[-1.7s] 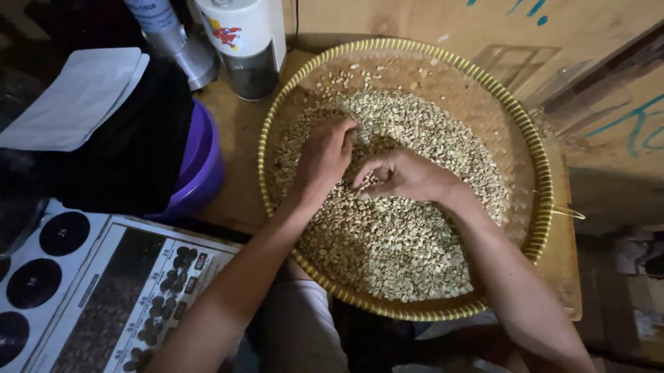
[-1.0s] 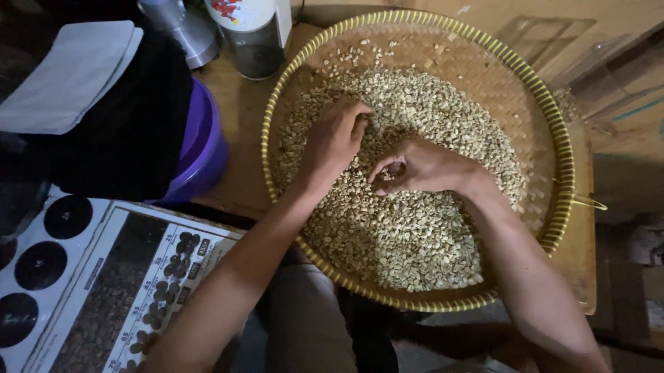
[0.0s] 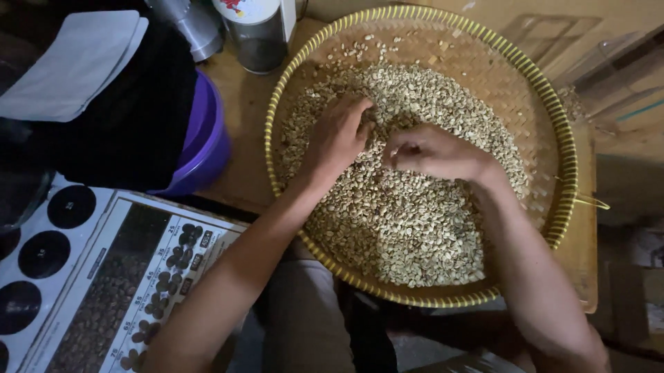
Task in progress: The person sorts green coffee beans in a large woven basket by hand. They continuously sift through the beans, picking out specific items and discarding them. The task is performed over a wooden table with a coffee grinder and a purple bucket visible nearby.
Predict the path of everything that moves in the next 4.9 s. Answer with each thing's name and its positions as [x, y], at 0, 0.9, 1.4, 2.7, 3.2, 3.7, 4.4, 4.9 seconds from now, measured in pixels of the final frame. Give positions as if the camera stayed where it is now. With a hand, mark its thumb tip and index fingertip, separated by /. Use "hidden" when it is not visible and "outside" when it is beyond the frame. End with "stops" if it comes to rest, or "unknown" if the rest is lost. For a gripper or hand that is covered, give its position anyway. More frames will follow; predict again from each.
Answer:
left hand: [370, 125]/[369, 106] [407, 159]/[407, 142] [375, 250]/[385, 152] [363, 164]/[370, 159] [355, 175]/[358, 167] [362, 179]/[362, 172] [362, 163]/[363, 158] [359, 162]/[362, 157]
right hand: [389, 167]/[381, 159] [427, 92]/[443, 116] [427, 93]/[425, 116] [409, 140]/[399, 150] [405, 155]/[404, 166] [411, 157]/[404, 162] [399, 172]/[396, 161] [398, 162]/[395, 162]

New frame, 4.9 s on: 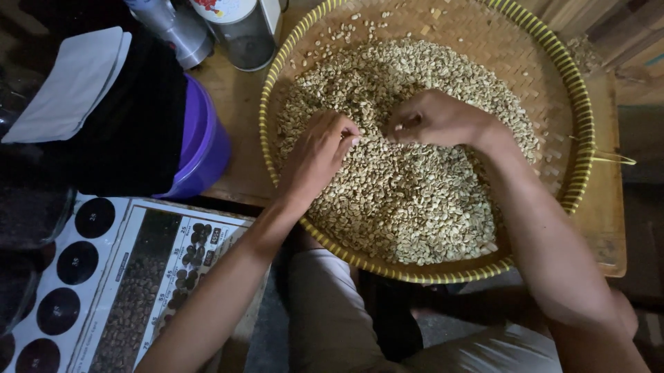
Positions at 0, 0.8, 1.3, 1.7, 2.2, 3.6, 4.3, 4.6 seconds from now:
left hand: [351, 139]/[353, 134] [358, 142]/[359, 134] [359, 153]/[363, 149] [353, 147]/[362, 139] [355, 150]/[361, 141] [356, 148]/[361, 141] [355, 161]/[357, 153] [352, 143]/[355, 141]
right hand: [391, 134]/[390, 134] [373, 130]/[386, 154] [402, 91]/[419, 116] [402, 108]/[399, 127] [400, 157]/[393, 136] [392, 145]/[387, 144] [394, 154]/[382, 140] [390, 137]/[383, 117]

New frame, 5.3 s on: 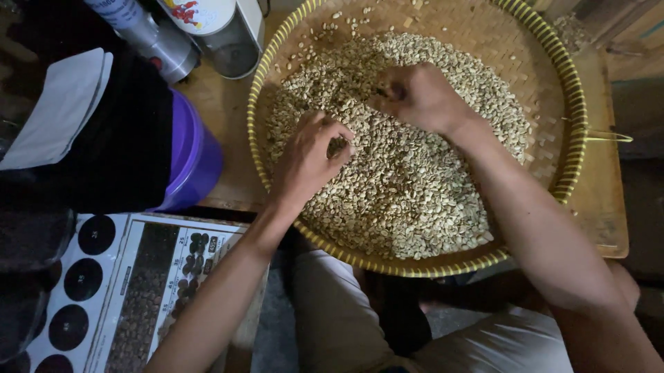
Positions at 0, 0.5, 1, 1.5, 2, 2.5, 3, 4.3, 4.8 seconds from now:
left hand: [349, 147]/[343, 139] [337, 136]/[344, 128] [363, 165]/[361, 159] [345, 149]/[355, 140] [343, 142]/[350, 134] [353, 153]/[353, 148] [345, 147]/[359, 130] [347, 150]/[351, 148] [346, 148]/[350, 149]
right hand: [375, 103]/[395, 111] [385, 150]/[391, 136] [388, 109]/[417, 111] [382, 135]/[371, 111] [378, 130]/[370, 121] [385, 144]/[376, 121] [379, 111]/[381, 110] [375, 157]/[362, 139] [368, 157]/[358, 136]

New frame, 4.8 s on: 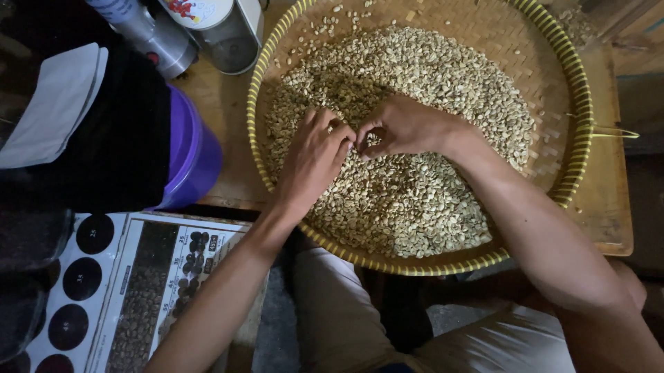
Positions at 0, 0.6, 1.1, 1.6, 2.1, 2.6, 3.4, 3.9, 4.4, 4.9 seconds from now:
left hand: [344, 142]/[349, 143] [351, 148]/[352, 145] [366, 167]/[375, 157] [391, 183]/[402, 145] [352, 143]/[373, 128] [369, 165]/[367, 146] [347, 138]/[353, 127] [364, 164]/[368, 152] [339, 137]/[347, 131] [346, 142]/[351, 139]
right hand: [367, 151]/[357, 130] [377, 129]/[369, 123] [378, 98]/[389, 117] [390, 85]/[375, 100] [388, 94]/[370, 103] [385, 110]/[374, 117] [396, 156]/[394, 155] [405, 159]/[393, 145] [380, 105]/[373, 95] [381, 149]/[367, 136]

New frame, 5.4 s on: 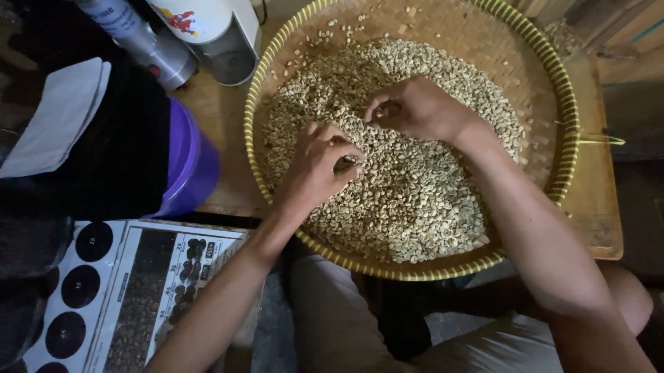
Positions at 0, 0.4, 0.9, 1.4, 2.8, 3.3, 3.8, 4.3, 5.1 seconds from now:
left hand: [356, 172]/[358, 162] [365, 182]/[379, 173] [331, 143]/[339, 132] [353, 167]/[357, 161] [350, 180]/[350, 174] [349, 182]/[352, 173] [351, 176]/[352, 171] [367, 184]/[367, 181] [361, 163]/[359, 160]
right hand: [378, 122]/[369, 106] [378, 120]/[369, 116] [379, 126]/[369, 123] [384, 169]/[376, 155] [374, 131]/[370, 133] [372, 130]/[371, 143] [374, 127]/[375, 141] [377, 129]/[374, 141] [375, 134]/[371, 150]

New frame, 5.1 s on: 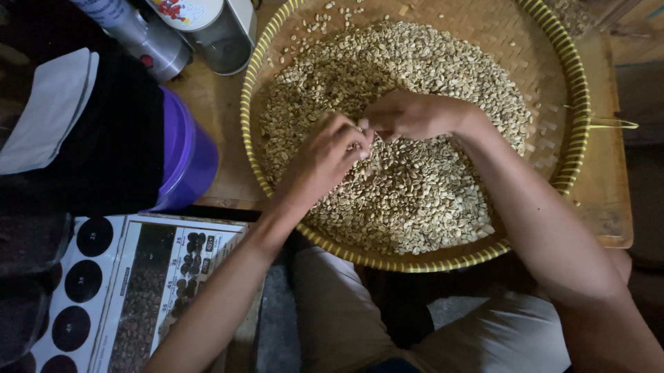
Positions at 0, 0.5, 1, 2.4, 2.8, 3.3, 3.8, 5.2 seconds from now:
small handful of green coffee beans: hidden hidden hidden [438, 61] [431, 68] [423, 78] hidden [509, 15]
left hand: [360, 152]/[359, 149] [348, 136]/[346, 128] [352, 137]/[348, 131] [398, 181]/[408, 173] [399, 181]/[401, 177] [391, 164]/[388, 158] [350, 124]/[352, 119] [380, 139]/[372, 120]
right hand: [375, 122]/[371, 139] [362, 121]/[361, 138] [356, 129]/[367, 148] [434, 14]/[443, 42] [417, 24]/[430, 53] [399, 34]/[418, 62] [348, 109]/[372, 141] outside

